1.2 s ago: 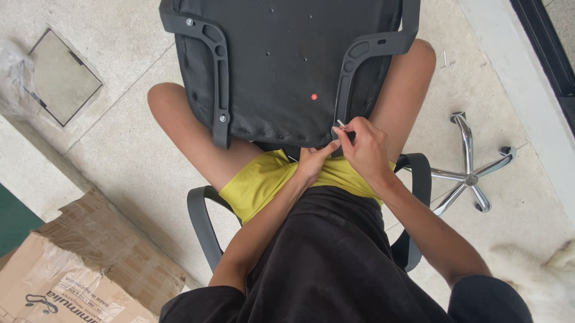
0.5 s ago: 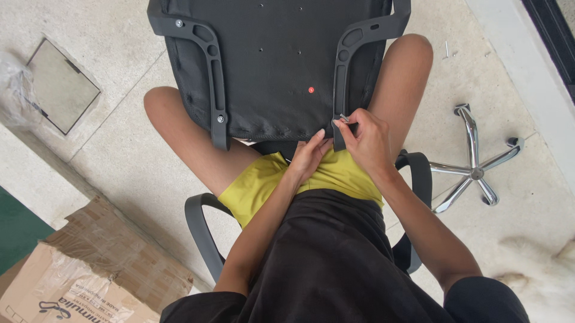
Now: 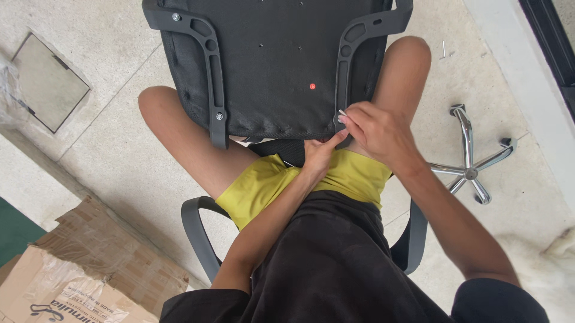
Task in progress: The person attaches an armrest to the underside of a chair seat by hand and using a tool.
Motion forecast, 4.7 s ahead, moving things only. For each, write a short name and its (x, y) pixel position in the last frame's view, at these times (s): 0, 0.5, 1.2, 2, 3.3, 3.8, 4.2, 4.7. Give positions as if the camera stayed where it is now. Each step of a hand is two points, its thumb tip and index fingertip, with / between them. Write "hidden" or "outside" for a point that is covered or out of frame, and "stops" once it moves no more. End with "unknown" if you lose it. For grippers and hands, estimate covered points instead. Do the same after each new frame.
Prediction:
small metal hex key: (342, 113) (339, 132) (337, 147) (337, 144) (342, 144) (331, 144) (338, 133) (337, 136)
left hand: (350, 130)/(335, 115) (342, 144)/(332, 131) (340, 148)/(331, 143) (348, 146)/(333, 146) (339, 149)/(330, 140) (340, 147)/(329, 143) (344, 145)/(333, 139) (340, 145)/(331, 137)
right hand: (345, 118)/(349, 121) (339, 129)/(351, 151) (340, 148)/(346, 161) (340, 148)/(351, 156) (345, 146)/(338, 142) (334, 146)/(345, 135) (342, 129)/(351, 142) (347, 134)/(344, 126)

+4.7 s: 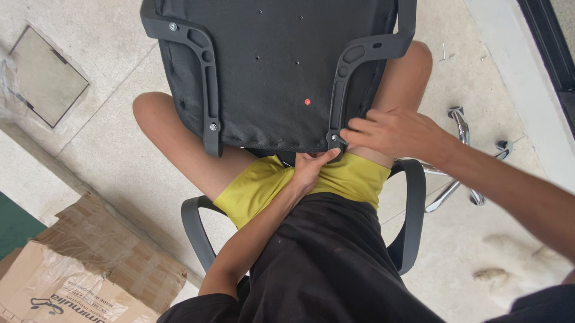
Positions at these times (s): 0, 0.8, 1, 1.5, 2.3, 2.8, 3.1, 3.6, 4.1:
small metal hex key: (342, 141) (339, 140) (348, 137) (343, 140) (336, 141) (338, 132) (341, 127) (338, 101) (337, 106)
right hand: (353, 140)/(350, 131) (332, 143)/(341, 159) (342, 143)/(345, 138) (352, 144)/(339, 143) (338, 149)/(336, 142) (329, 133)/(339, 131) (335, 128)/(346, 128) (337, 109)/(346, 103) (335, 113)/(348, 104)

